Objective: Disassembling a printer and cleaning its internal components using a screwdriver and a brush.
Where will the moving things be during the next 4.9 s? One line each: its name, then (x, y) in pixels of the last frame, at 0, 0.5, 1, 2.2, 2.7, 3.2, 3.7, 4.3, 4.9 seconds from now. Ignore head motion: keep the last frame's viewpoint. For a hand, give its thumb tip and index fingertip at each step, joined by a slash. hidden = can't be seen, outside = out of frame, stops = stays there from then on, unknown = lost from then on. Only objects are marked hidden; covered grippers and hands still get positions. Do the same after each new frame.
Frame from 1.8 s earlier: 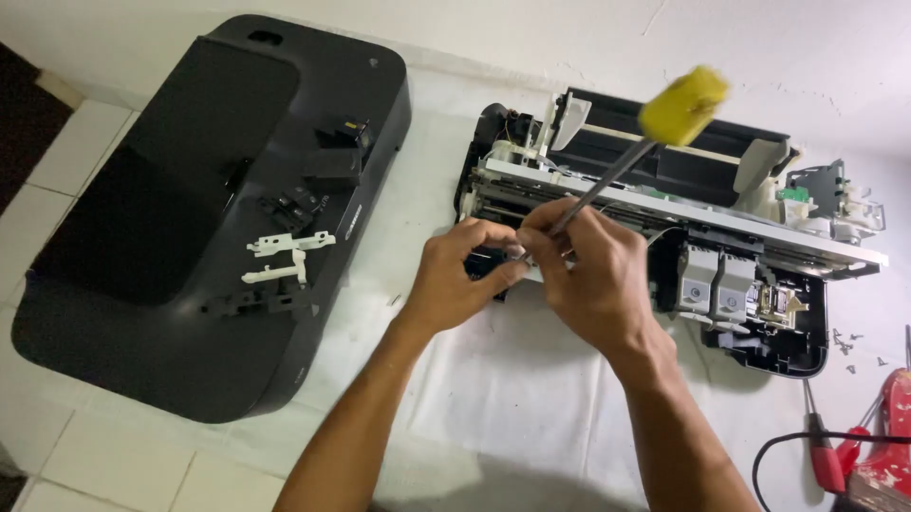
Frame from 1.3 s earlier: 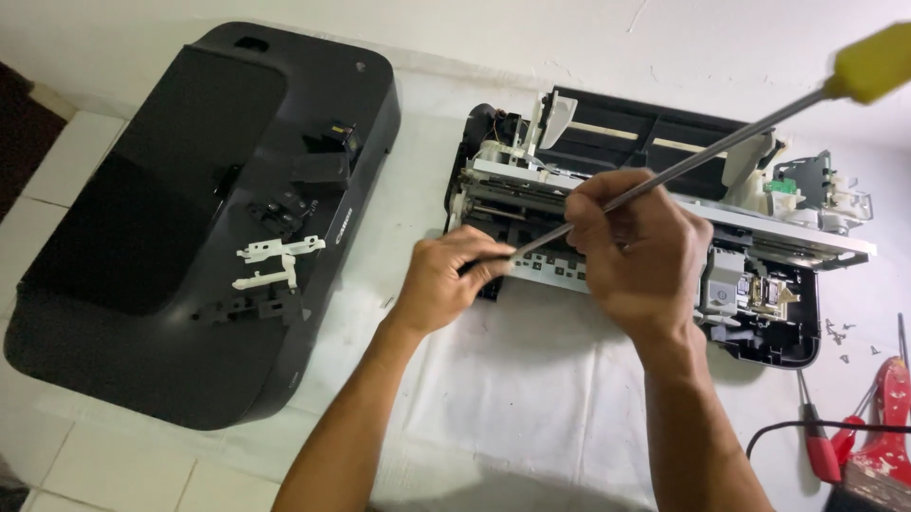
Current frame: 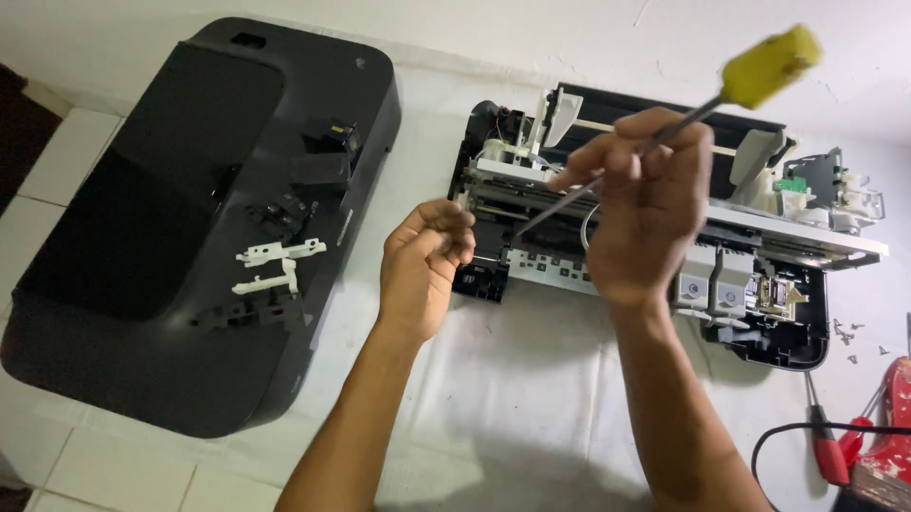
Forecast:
long yellow-handled screwdriver: (669, 134) (586, 130) (504, 130) (539, 122) (543, 131) (568, 140) (519, 135) (573, 101) (553, 100)
left hand: (448, 241)/(458, 213) (439, 221)/(451, 214) (488, 212)/(503, 210) (532, 213)/(508, 204) (533, 220)/(508, 211) (526, 224)/(516, 211) (529, 219)/(505, 206) (482, 212)/(503, 183) (506, 208)/(520, 198)
right hand: (625, 138)/(620, 138) (562, 147)/(541, 142) (490, 153)/(472, 157) (511, 143)/(512, 140) (508, 161)/(522, 152) (514, 177)/(515, 156) (513, 183)/(522, 174) (548, 157)/(546, 156) (530, 163)/(532, 166)

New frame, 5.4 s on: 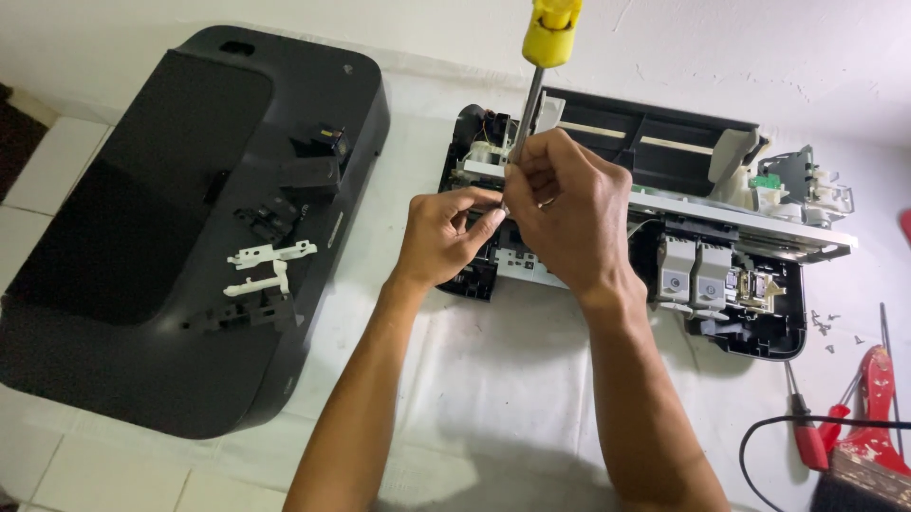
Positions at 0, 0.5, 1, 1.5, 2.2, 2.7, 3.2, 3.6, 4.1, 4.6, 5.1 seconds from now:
long yellow-handled screwdriver: (531, 104) (556, 102) (537, 103) (535, 103) (545, 116) (582, 116) (720, 106) (692, 101) (631, 152) (802, 325) (891, 411)
small silver screw: (505, 209) (506, 209) (506, 209) (506, 209) (508, 211) (492, 207) (473, 202) (471, 216) hidden hidden hidden
left hand: (494, 210)/(507, 200) (487, 214)/(507, 194) (493, 219)/(504, 196) (495, 213)/(503, 201) (502, 218)/(510, 207) (492, 197)/(492, 198) (412, 169)/(453, 172) (465, 203)/(494, 183) (478, 225)/(483, 182) (660, 250)/(672, 249) (898, 359)/(866, 367)
right hand: (513, 167)/(517, 170) (531, 159)/(535, 163) (520, 160)/(523, 166) (513, 163)/(520, 166) (513, 172)/(502, 158) (512, 172)/(519, 166) (611, 125)/(608, 130) (558, 144)/(563, 152) (560, 199)/(558, 186) (751, 352)/(741, 334) (859, 403)/(859, 389)

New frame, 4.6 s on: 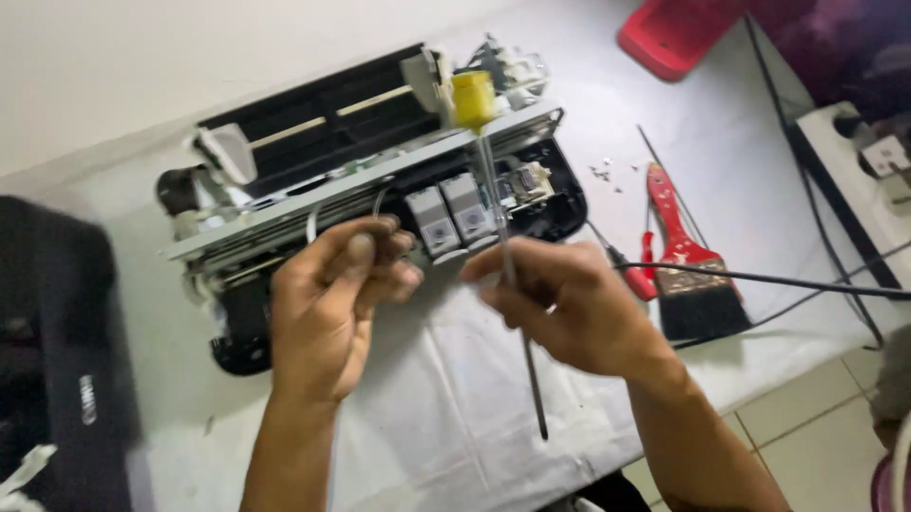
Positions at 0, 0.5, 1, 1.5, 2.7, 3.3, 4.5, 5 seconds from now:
long yellow-handled screwdriver: (504, 242) (666, 230) (674, 220) (669, 223) (653, 220) (370, 161) (110, 167) (95, 191)
left hand: (368, 241)/(391, 226) (649, 183)/(636, 202) (612, 185)/(617, 188) (609, 185)/(612, 197) (599, 238)/(601, 218) (394, 286)/(388, 248) (266, 342)/(240, 303) (247, 338)/(228, 324)
right hand: (478, 294)/(465, 281) (642, 238)/(638, 225) (650, 230)/(648, 219) (647, 233)/(645, 223) (629, 232)/(613, 223) (346, 213)/(350, 216) (88, 192)/(110, 202) (90, 228)/(104, 233)

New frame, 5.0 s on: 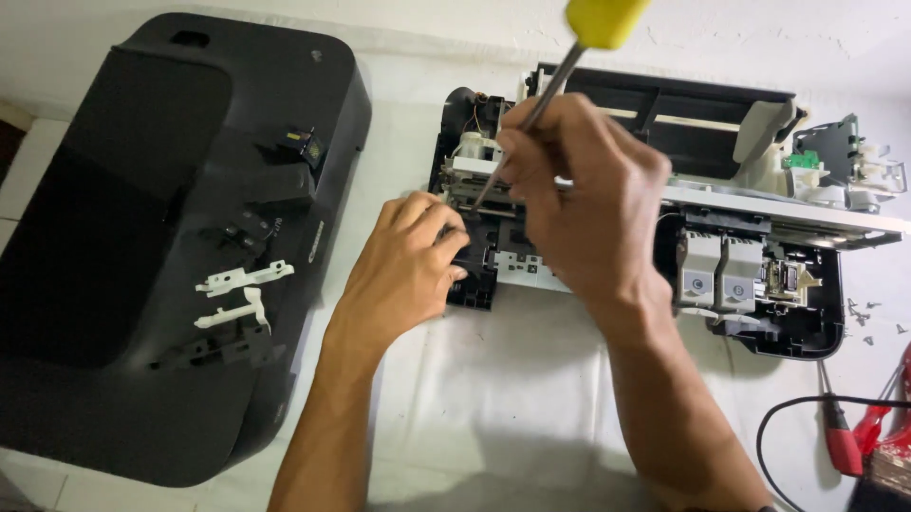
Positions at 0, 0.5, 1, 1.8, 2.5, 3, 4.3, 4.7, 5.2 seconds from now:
long yellow-handled screwdriver: (548, 97) (500, 104) (487, 106) (494, 105) (455, 101) (467, 111) (443, 143) (445, 129) (469, 123)
left hand: (458, 270)/(459, 250) (436, 205)/(448, 194) (466, 196)/(467, 187) (467, 196)/(467, 182) (461, 185)/(460, 182) (466, 183)/(462, 195) (465, 195)/(454, 207) (472, 192)/(446, 202) (473, 197)/(454, 199)
right hand: (516, 126)/(517, 135) (474, 139)/(484, 152) (465, 142)/(478, 156) (462, 143)/(486, 159) (438, 149)/(448, 133) (447, 149)/(439, 166) (482, 51)/(437, 111) (469, 99)/(417, 55) (442, 166)/(460, 163)

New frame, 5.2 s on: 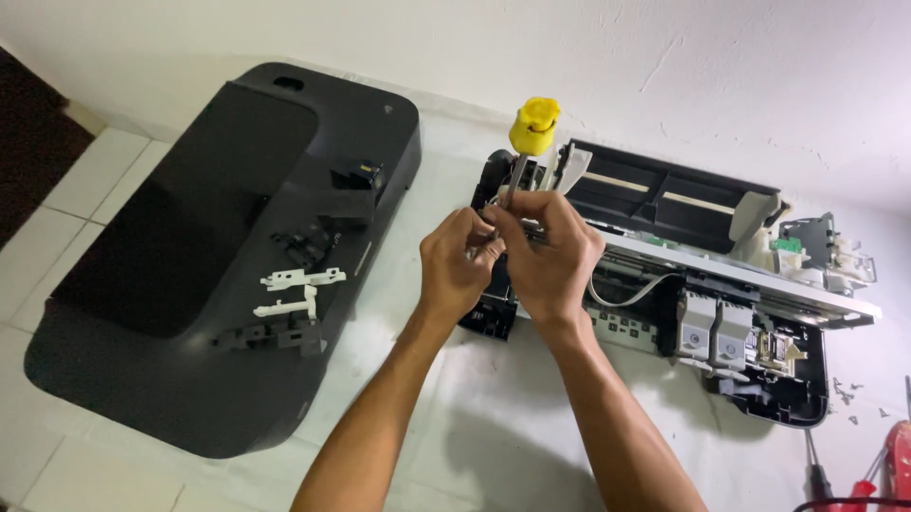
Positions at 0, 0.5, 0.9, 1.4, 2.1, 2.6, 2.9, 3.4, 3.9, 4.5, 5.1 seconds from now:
long yellow-handled screwdriver: (518, 174) (503, 192) (512, 185) (512, 186) (518, 183) (524, 185) (542, 174) (558, 187) (630, 164) (733, 201) (845, 344)
small silver screw: hidden hidden hidden hidden hidden hidden (503, 234) (494, 231) (491, 261) hidden hidden
left hand: (505, 238)/(489, 236) (495, 236)/(497, 233) (500, 235)/(490, 235) (500, 234)/(490, 231) (500, 236)/(491, 225) (508, 243)/(490, 236) (505, 243)/(497, 234) (489, 233)/(495, 223) (486, 264)/(506, 230) (516, 256)/(521, 254) (741, 392)/(754, 380)
right hand: (491, 204)/(507, 203) (493, 208)/(494, 215) (498, 209)/(488, 220) (487, 215)/(482, 221) (491, 215)/(492, 218) (486, 216)/(489, 215) (509, 214)/(498, 188) (504, 207)/(507, 213) (547, 195)/(549, 204) (698, 205)/(663, 200) (816, 353)/(788, 345)

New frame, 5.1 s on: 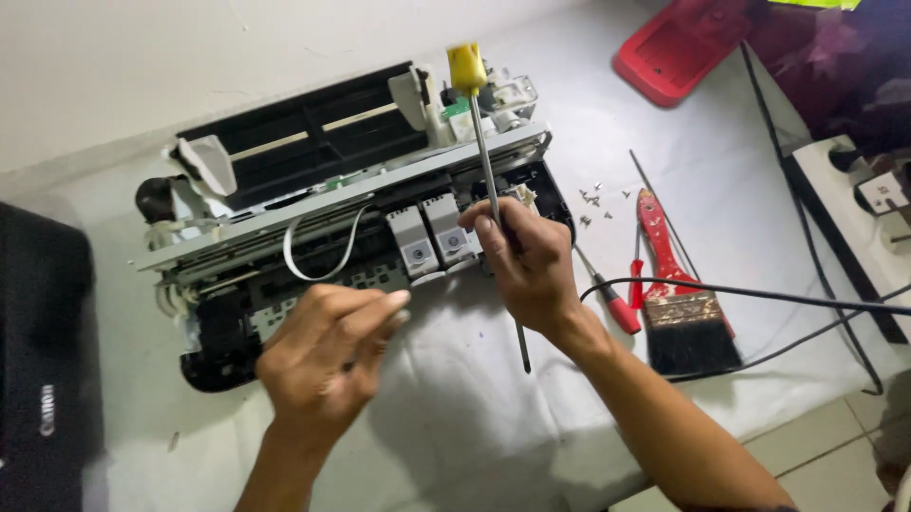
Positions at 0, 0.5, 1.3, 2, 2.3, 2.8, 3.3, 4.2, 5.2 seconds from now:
long yellow-handled screwdriver: (492, 196) (513, 180) (517, 172) (483, 226) (388, 357) (371, 368) (343, 381) stops
small black plastic cover: (223, 324) (223, 324) (223, 324) (223, 324) (223, 324) (223, 324) (221, 332) (200, 324) (461, 349)
left hand: (406, 316)/(404, 299) (620, 176)/(618, 196) (618, 176)/(629, 178) (320, 367)/(325, 355) (144, 407)/(132, 395) (184, 354)/(173, 328) (223, 356)/(199, 324) (204, 346)/(176, 325) (422, 352)/(457, 335)
right hand: (481, 218)/(465, 223) (526, 199)/(511, 218) (563, 167)/(555, 196) (478, 267)/(462, 271) (392, 366)/(384, 362) (366, 375)/(359, 367) (307, 371)/(301, 359) (342, 363)/(320, 373) (625, 431)/(620, 427)

